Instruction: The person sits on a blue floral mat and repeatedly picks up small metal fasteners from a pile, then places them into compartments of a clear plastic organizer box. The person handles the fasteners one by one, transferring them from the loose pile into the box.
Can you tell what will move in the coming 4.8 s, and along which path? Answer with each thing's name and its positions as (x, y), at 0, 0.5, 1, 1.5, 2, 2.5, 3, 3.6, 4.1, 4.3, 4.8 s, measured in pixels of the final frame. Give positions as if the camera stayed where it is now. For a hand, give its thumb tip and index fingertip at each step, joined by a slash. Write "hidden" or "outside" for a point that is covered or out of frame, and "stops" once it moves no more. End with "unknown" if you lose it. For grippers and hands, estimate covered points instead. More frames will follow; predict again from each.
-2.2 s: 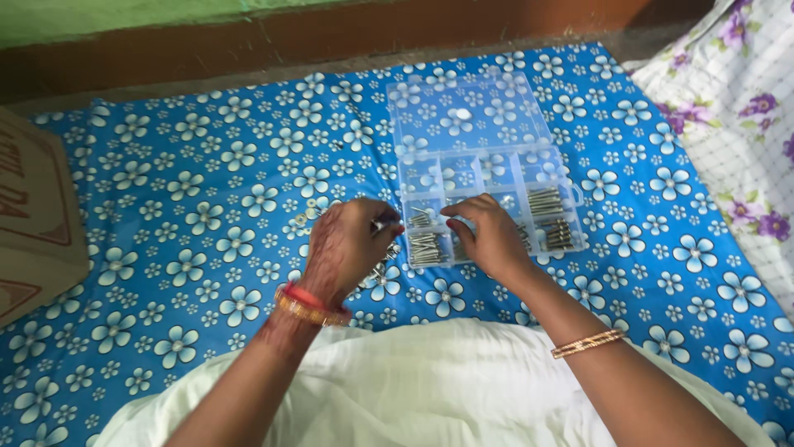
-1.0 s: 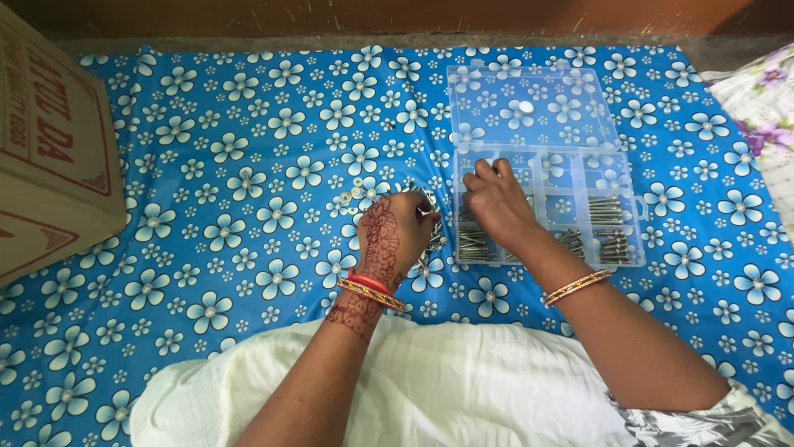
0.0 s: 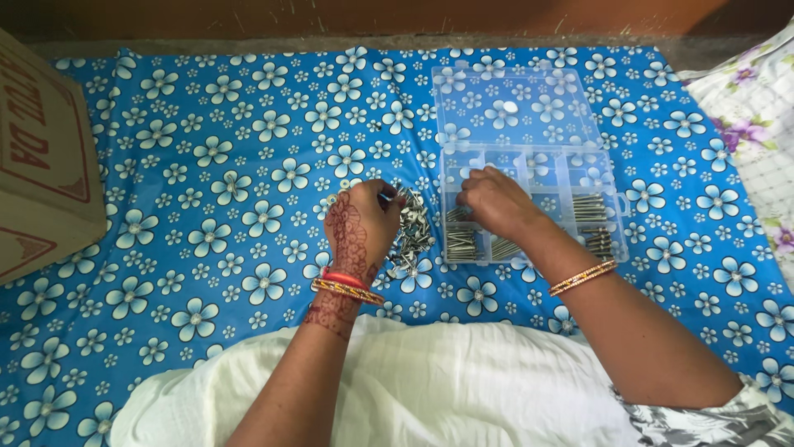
left hand: (404, 198)/(394, 197) (413, 202)/(401, 201) (417, 203)/(403, 199) (420, 203)/(407, 200) (420, 206)/(410, 201) (422, 206)/(411, 201) (419, 207)/(406, 204) (407, 205)/(394, 200) (414, 205)/(398, 199) (411, 204)/(399, 200) (377, 206)/(358, 179)
right hand: (473, 216)/(462, 208) (468, 209)/(452, 203) (464, 216)/(458, 208) (457, 214)/(460, 205) (469, 212)/(458, 203) (468, 203)/(456, 203) (470, 203)/(460, 202) (481, 236)/(480, 232) (486, 229)/(483, 232) (480, 227)/(478, 229) (426, 235)/(420, 206)

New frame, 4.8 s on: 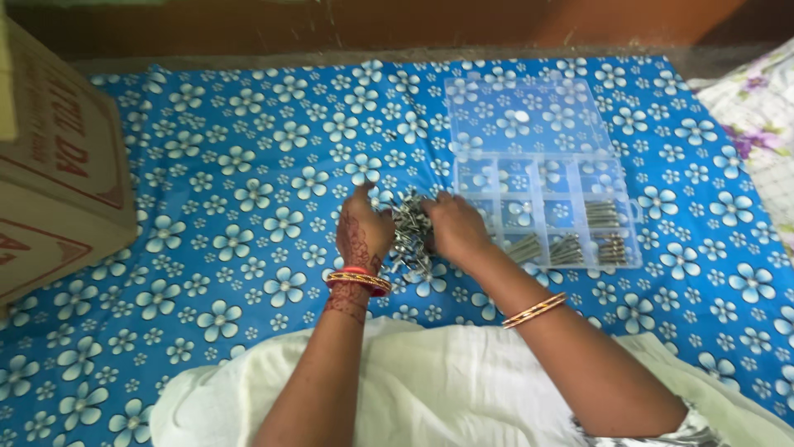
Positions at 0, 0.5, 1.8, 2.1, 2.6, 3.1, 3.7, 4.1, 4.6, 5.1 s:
small silver screw: hidden hidden hidden hidden (410, 216) (462, 216) (459, 223) stops
left hand: (387, 214)/(369, 188) (352, 231)/(344, 215) (375, 221)/(367, 222) (377, 226)/(363, 224) (419, 222)/(420, 216) (442, 216)/(454, 213) (459, 224)/(460, 224) (452, 227)/(452, 227) stops
right hand: (434, 242)/(428, 214) (420, 276)/(412, 221) (473, 236)/(473, 230) (471, 234)/(469, 230) (462, 232)/(456, 200) (485, 216)/(479, 210) (472, 226)/(463, 221) (469, 228)/(462, 224) (467, 233)/(461, 226) (467, 235)/(462, 224)

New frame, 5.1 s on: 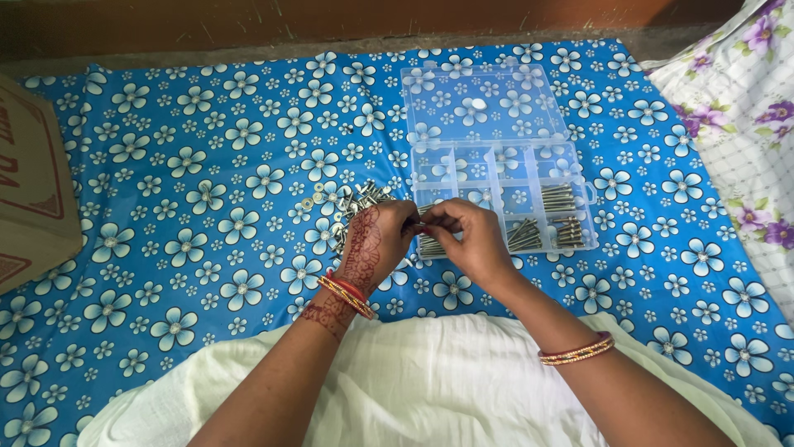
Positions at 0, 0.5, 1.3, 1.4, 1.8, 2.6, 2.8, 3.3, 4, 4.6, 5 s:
small silver screw: (421, 219) (421, 219) (436, 201) (433, 199) hidden hidden hidden hidden hidden hidden hidden
small silver screw: hidden hidden (393, 194) (394, 196) (398, 190) (404, 193) (421, 202) (429, 210) (419, 210) stops
left hand: (416, 224)/(413, 221) (416, 227)/(413, 222) (396, 197)/(399, 187) (398, 196)/(399, 195) (395, 197)/(403, 187) (407, 199)/(405, 196) (414, 207)/(410, 205) (421, 211)/(421, 211) (413, 210)/(407, 209) stops
right hand: (430, 228)/(424, 217) (434, 225)/(426, 217) (445, 195)/(439, 195) (444, 196)/(437, 195) (431, 199)/(425, 199) (457, 192)/(442, 185) (446, 197)/(432, 188) (438, 210)/(430, 209) (430, 211)/(422, 206) stops

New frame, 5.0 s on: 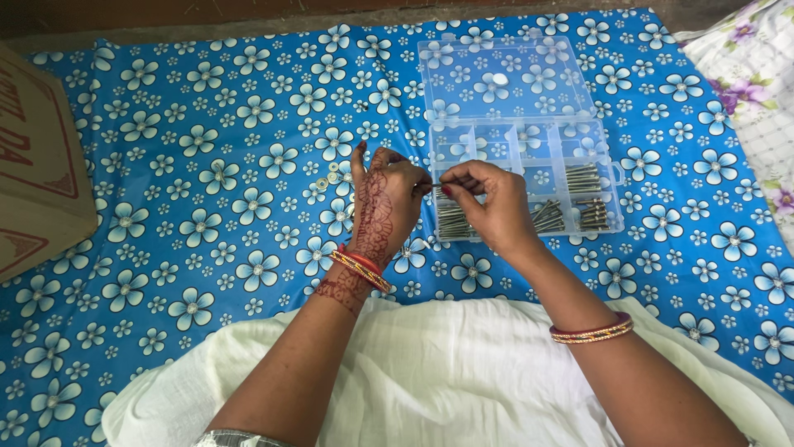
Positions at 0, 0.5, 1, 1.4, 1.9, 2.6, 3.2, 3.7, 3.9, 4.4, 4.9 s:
small silver screw: (435, 185) (434, 187) (483, 165) (454, 174) (444, 181) hidden hidden hidden hidden hidden hidden
left hand: (428, 185)/(427, 187) (421, 185)/(423, 188) (398, 170)/(400, 171) (387, 162)/(383, 166) (377, 169)/(372, 173) (364, 211)/(350, 190) (355, 210)/(357, 198) (369, 205)/(373, 181) (376, 201)/(389, 176) (364, 206)/(367, 192) (365, 188)/(366, 181)
right hand: (448, 188)/(444, 179) (447, 188)/(442, 182) (481, 169)/(473, 163) (459, 168)/(454, 168) (449, 177)/(444, 174) (386, 204)/(374, 177) (391, 202)/(384, 197) (434, 195)/(421, 192) (469, 217)/(454, 210) (452, 220)/(442, 210) (449, 227)/(439, 220)

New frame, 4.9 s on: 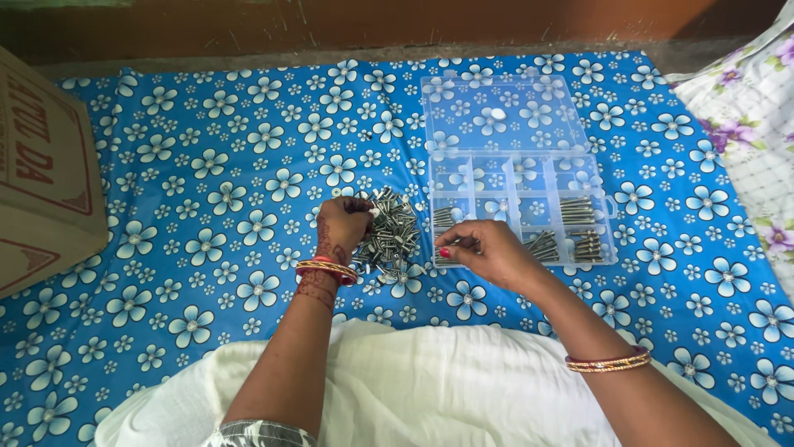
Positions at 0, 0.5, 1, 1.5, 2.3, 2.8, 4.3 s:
short silver screw: hidden hidden hidden (427, 213) (447, 214) (451, 212) (450, 209)
small bunch of metal screws: hidden (376, 217) (382, 216) (411, 225) (430, 223) (432, 218) (432, 216)
left hand: (371, 213)/(372, 207) (376, 202)/(384, 210) (375, 196)/(386, 203) (415, 207)/(421, 212) (443, 218)/(447, 216) (448, 217)/(450, 213) (447, 213)/(452, 206)
right hand: (448, 252)/(438, 245) (445, 247)/(435, 239) (449, 243)/(435, 223) (442, 225)/(431, 199) (457, 215)/(450, 210) (464, 214)/(459, 215) (463, 210)/(457, 216)

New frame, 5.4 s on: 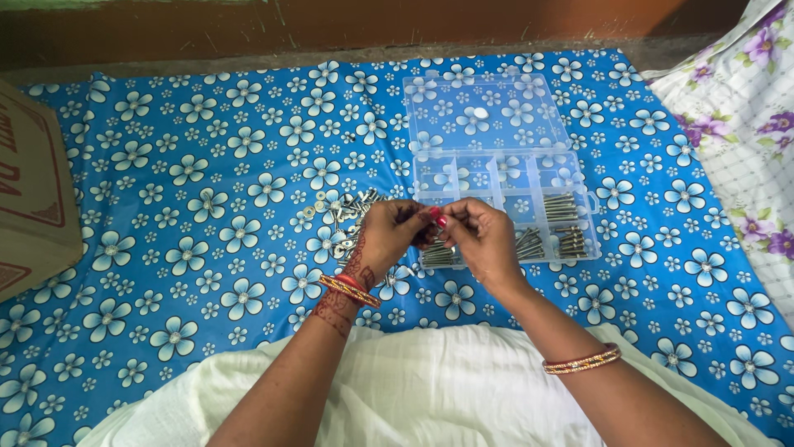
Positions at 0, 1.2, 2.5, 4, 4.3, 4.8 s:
short silver screw: (435, 215) (437, 216) (477, 222) hidden hidden hidden
left hand: (431, 212)/(435, 216) (432, 218)/(434, 217) (427, 221)/(430, 216) (421, 223)/(425, 213) stops
right hand: (445, 218)/(440, 214) (448, 219)/(442, 223) (480, 225)/(472, 223) (495, 231)/(472, 227) stops

